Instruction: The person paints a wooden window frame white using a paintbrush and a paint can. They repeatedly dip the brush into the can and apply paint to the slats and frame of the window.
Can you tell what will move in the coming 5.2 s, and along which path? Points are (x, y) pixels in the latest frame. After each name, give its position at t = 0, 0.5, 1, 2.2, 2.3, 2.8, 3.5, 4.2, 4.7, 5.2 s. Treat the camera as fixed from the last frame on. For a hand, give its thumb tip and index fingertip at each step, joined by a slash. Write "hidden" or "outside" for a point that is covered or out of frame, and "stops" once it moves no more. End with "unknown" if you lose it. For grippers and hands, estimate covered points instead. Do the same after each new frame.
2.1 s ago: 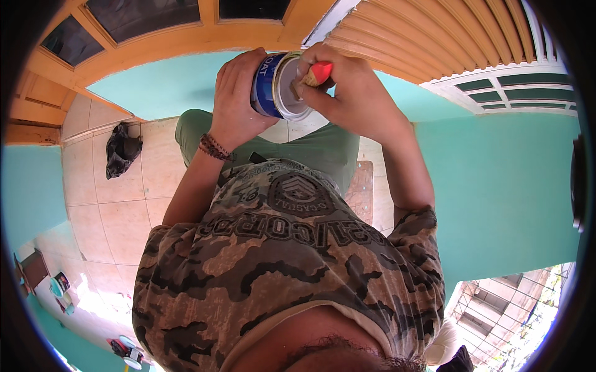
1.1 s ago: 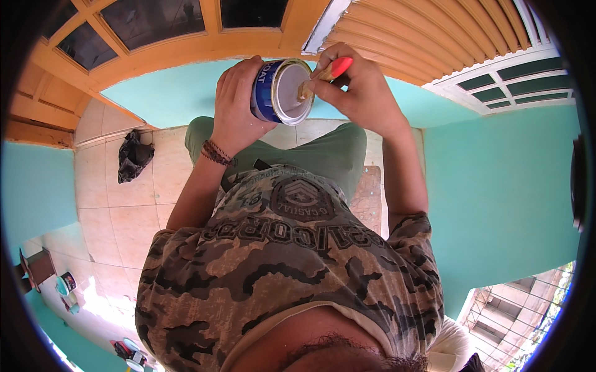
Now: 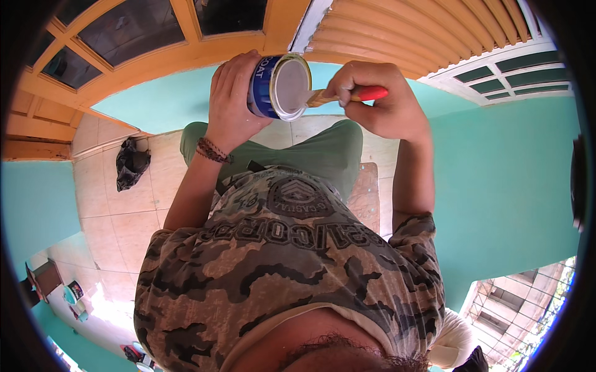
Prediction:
blue paint can: (278, 86) (276, 83) (274, 87) (258, 38) (251, 20) (225, 2) outside (227, 3) (226, 5) (228, 18)
wooden paintbrush with red tip: (339, 95) (348, 91) (347, 90) (475, 28) (487, 16) hidden hidden hidden hidden hidden
left hand: (278, 108)/(260, 53) (276, 103)/(259, 50) (270, 104)/(257, 54) (272, 90)/(249, 13) (264, 76)/outside (238, 55)/outside (240, 46)/outside (243, 46)/outside (240, 48)/outside (243, 62)/outside
right hand: (351, 103)/(349, 98) (358, 96)/(364, 97) (348, 94)/(354, 90) (488, 50)/(497, 56) (499, 38)/(509, 48) unknown

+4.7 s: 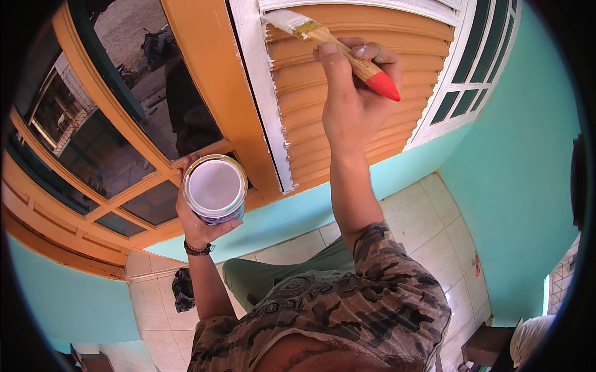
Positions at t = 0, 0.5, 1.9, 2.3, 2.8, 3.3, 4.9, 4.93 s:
blue paint can: (215, 190) (220, 200) (229, 234) (232, 234) (237, 236) (242, 235) (246, 240) (245, 240)
wooden paintbrush with red tip: (332, 47) (326, 51) (336, 36) (332, 32) (375, 21) (347, 12) (249, 53) (281, 45)
left hand: (235, 221)/(199, 169) (241, 232)/(203, 176) (246, 269)/(217, 216) (249, 269)/(221, 213) (253, 269)/(226, 210) (257, 270)/(234, 211) (258, 274)/(238, 217) (257, 275)/(238, 218)
right hand: (321, 50)/(352, 49) (320, 51)/(349, 50) (327, 39)/(355, 42) (323, 34)/(351, 35) (370, 15)/(385, 13) (351, 8)/(366, 3) (260, 48)/(254, 30) (268, 38)/(269, 18)

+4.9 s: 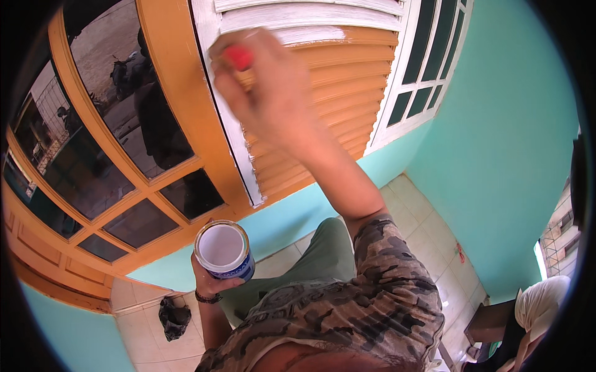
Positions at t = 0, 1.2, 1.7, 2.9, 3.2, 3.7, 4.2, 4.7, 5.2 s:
blue paint can: (223, 251) (233, 255) (242, 249) (238, 251) (232, 248) (225, 264) (226, 265) (228, 263) (231, 266)
wooden paintbrush with red tip: (241, 67) (361, 44) (267, 51) (367, 38) (266, 58) (245, 80) (271, 57) (275, 57) (290, 85)
left hand: (238, 282)/(214, 231) (246, 286)/(224, 234) (251, 281)/(231, 233) (252, 281)/(223, 235) (246, 280)/(221, 236) (241, 293)/(214, 249) (241, 294)/(214, 248) (243, 294)/(216, 247) (245, 295)/(221, 250)
right hand: (231, 62)/(231, 46) (361, 35)/(371, 31) (269, 52)/(271, 41) (371, 30)/(377, 28) (274, 57)/(269, 46) (256, 84)/(246, 81) (284, 66)/(267, 60) (287, 70)/(274, 63) (294, 91)/(297, 89)

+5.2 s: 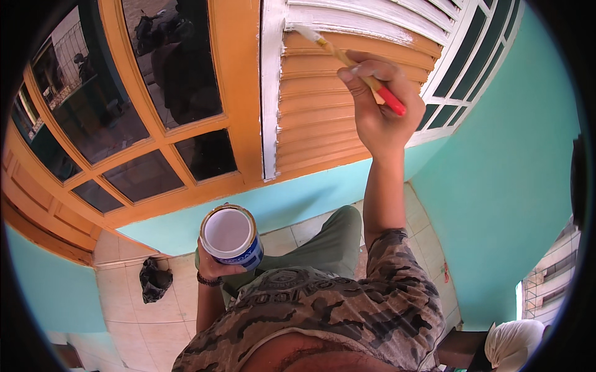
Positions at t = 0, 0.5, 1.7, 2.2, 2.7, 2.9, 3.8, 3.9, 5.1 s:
blue paint can: (232, 237) (229, 238) (225, 243) (226, 243) (230, 229) (241, 211) (242, 215) (244, 225) (256, 240)
wooden paintbrush with red tip: (348, 63) (343, 52) (255, 63) (234, 66) (317, 91) (345, 145) (266, 207) (264, 207) (255, 236)
left hand: (241, 269)/(223, 218) (238, 273)/(220, 220) (232, 275)/(219, 223) (231, 275)/(219, 224) (239, 263)/(225, 207) (257, 250)/(226, 191) (264, 239)/(222, 203) (268, 248)/(227, 213) (268, 249)/(227, 222)
right hand: (348, 71)/(356, 69) (349, 59)/(365, 53) (246, 73)/(242, 64) (232, 60)/(224, 43) (319, 90)/(331, 86) (380, 143)/(369, 135) (258, 219)/(265, 204) (258, 219)/(266, 204) (262, 239)/(254, 230)

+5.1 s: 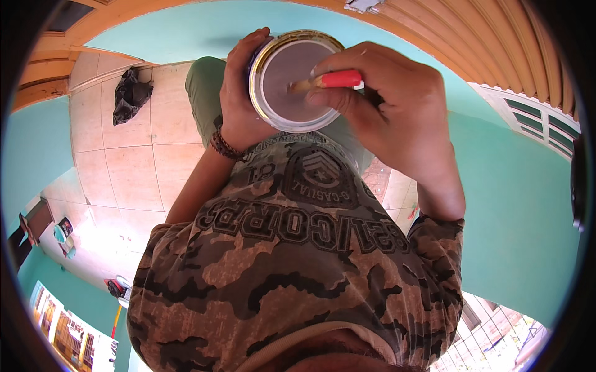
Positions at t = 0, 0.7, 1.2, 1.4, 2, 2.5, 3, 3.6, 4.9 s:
blue paint can: (297, 81) (300, 74) (311, 73) (309, 69) (312, 58) (304, 55) (304, 53) (303, 52) (347, 39)
wooden paintbrush with red tip: (319, 83) (335, 73) (373, 72) (371, 60) (373, 58) (381, 53) (357, 44) (384, 60) (434, 68)
left hand: (306, 101)/(262, 34) (311, 94)/(279, 31) (307, 87)/(285, 29) (306, 83)/(288, 26) (308, 77)/(287, 21) (299, 74)/(282, 23) unknown
right hand: (326, 93)/(324, 74) (345, 78)/(342, 61) (364, 82)/(381, 54) (363, 72)/(387, 53) (377, 42)/(397, 35) (387, 33)/(408, 28) (361, 43)/(372, 23) (395, 74)/(398, 61) (463, 78)/(457, 69)

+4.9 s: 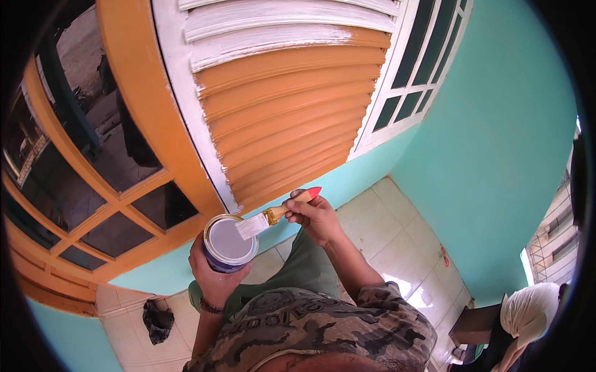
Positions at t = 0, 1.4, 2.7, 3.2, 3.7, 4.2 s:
blue paint can: (230, 244) (159, 221) (163, 214) (170, 215) stops
wooden paintbrush with red tip: (279, 212) (352, 25) (412, 41) (399, 45) (404, 48) (334, 36)
left hand: (248, 262)/(204, 234) (166, 247)/(136, 211) (171, 239)/(135, 204) (181, 240)/(142, 198) (187, 241)/(143, 196) (189, 240)/(145, 191)
right hand: (297, 196)/(294, 192) (341, 22)/(352, 18) (419, 34)/(420, 36) (396, 47)/(398, 41) (403, 47)/(406, 44) (330, 35)/(336, 29)

